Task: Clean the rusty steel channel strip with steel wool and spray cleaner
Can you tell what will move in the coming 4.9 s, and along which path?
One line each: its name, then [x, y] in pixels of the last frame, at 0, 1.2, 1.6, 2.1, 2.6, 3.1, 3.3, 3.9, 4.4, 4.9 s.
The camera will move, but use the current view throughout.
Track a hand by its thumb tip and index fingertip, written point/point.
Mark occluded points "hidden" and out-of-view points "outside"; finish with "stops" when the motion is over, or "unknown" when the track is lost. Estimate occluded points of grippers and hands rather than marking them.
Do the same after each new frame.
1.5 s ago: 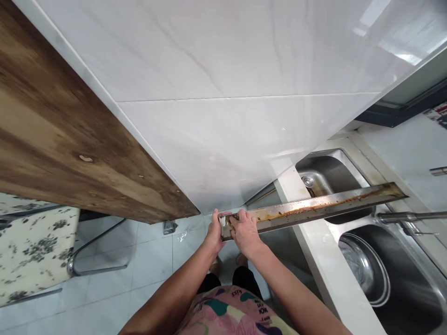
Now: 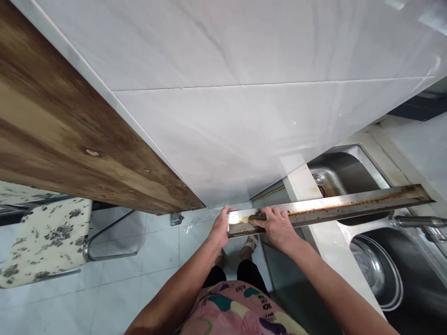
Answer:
steel wool scrubber: [257, 218] [269, 216] [248, 218] [284, 213] [252, 215] [307, 208] [308, 207] [235, 215] [235, 217] [232, 214]
right hand: [259, 227]/[250, 223] [266, 214]/[269, 213] [250, 214]/[252, 216] [284, 216]/[280, 210] [251, 220]/[248, 214] [308, 207]/[304, 203] [307, 207]/[303, 204] [237, 222]/[233, 215] [238, 222]/[232, 220] [233, 220]/[227, 214]

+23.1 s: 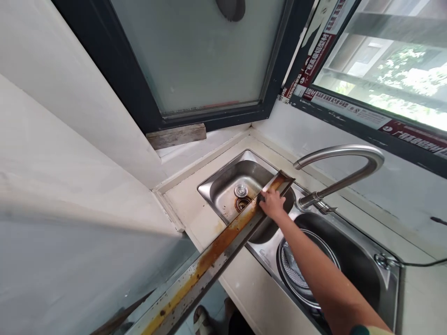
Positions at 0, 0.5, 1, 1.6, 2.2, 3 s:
long rusty steel channel strip: [220, 253] [218, 253] [205, 270] [203, 285] [203, 300] [190, 334]
steel wool scrubber: [261, 199] [261, 195] [218, 244] [195, 283] [167, 325] outside
right hand: [262, 200]/[261, 195] [262, 197]/[262, 194] [217, 244]/[220, 242] [193, 281]/[199, 278] [161, 329]/[167, 318] outside

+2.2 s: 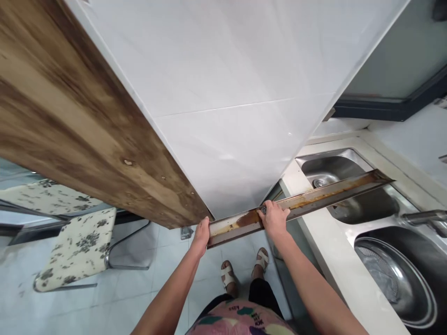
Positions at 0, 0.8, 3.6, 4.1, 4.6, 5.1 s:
long rusty steel channel strip: [299, 206] [298, 208] [318, 201] stops
steel wool scrubber: [263, 210] [219, 229] [367, 177] [361, 179] stops
left hand: [208, 217]/[212, 223] [207, 220]/[214, 226] [268, 210]/[249, 213] unknown
right hand: [260, 209]/[264, 208] [217, 226]/[220, 225] [359, 183]/[363, 174] [358, 183]/[358, 177] stops

